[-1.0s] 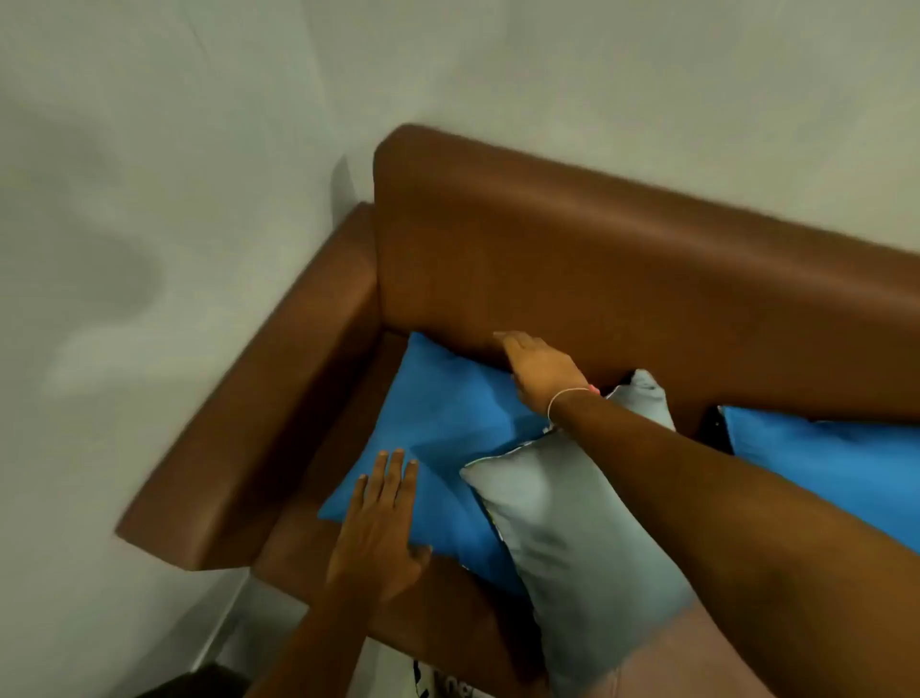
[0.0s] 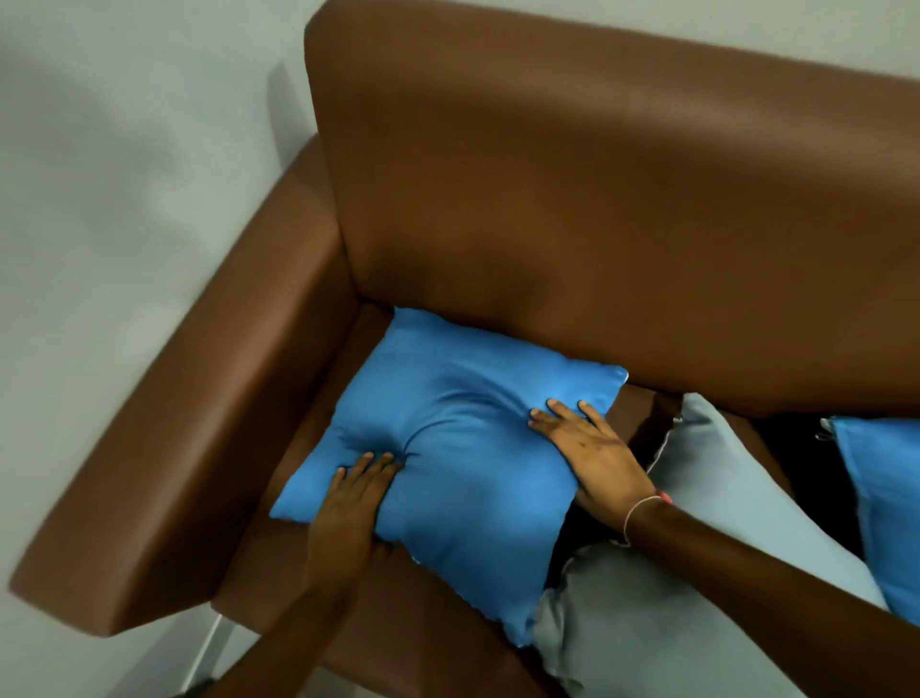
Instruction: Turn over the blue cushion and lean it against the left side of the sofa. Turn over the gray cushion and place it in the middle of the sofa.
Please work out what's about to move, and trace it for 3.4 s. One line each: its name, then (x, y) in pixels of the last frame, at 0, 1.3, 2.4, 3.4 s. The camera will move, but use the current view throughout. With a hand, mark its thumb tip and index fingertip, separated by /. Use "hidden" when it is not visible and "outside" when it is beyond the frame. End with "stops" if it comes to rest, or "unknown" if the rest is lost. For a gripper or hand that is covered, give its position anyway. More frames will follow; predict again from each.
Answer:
blue cushion with fan-patterned side: (453, 453) (425, 241) stops
gray cushion with cream floral side: (697, 590) (697, 590) (760, 625) outside
left hand: (398, 519)/(393, 468) (517, 434)/(485, 347) (621, 620)/(622, 547) (834, 385)/(875, 293)
right hand: (558, 463)/(532, 420) (688, 347)/(711, 296) outside/(879, 641) outside

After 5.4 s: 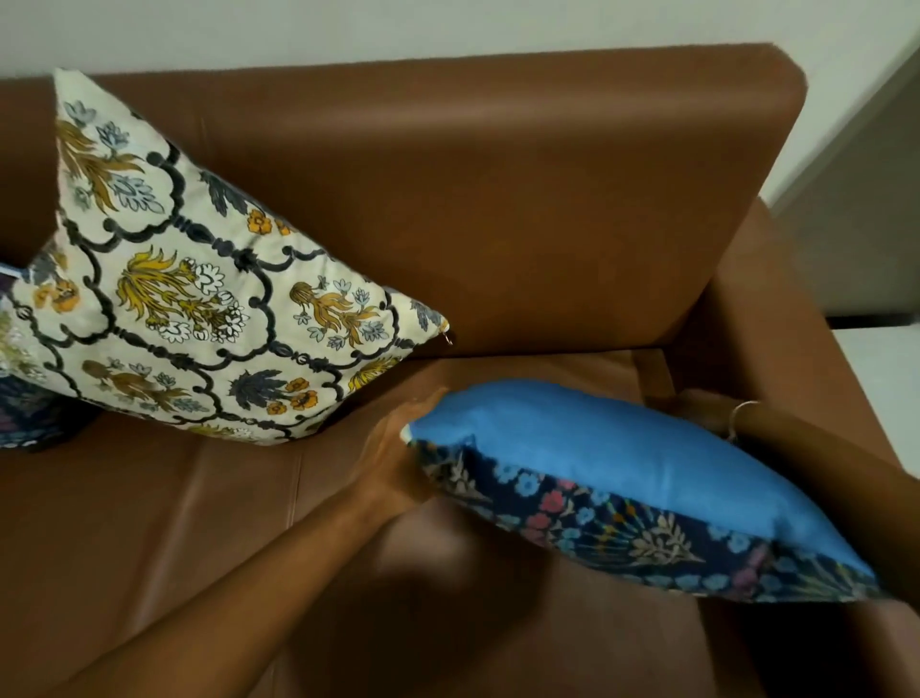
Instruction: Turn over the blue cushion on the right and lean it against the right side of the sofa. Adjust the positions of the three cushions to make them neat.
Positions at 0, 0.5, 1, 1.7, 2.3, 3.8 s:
blue cushion with fan-patterned side: (32, 403) (32, 403) (32, 403) (32, 403) outside outside
gray cushion with cream floral side: (194, 295) (194, 295) (194, 295) (194, 295) (194, 295) (178, 271)
blue cushion with fan-patterned side: hidden (614, 332) (580, 307) (642, 312) stops

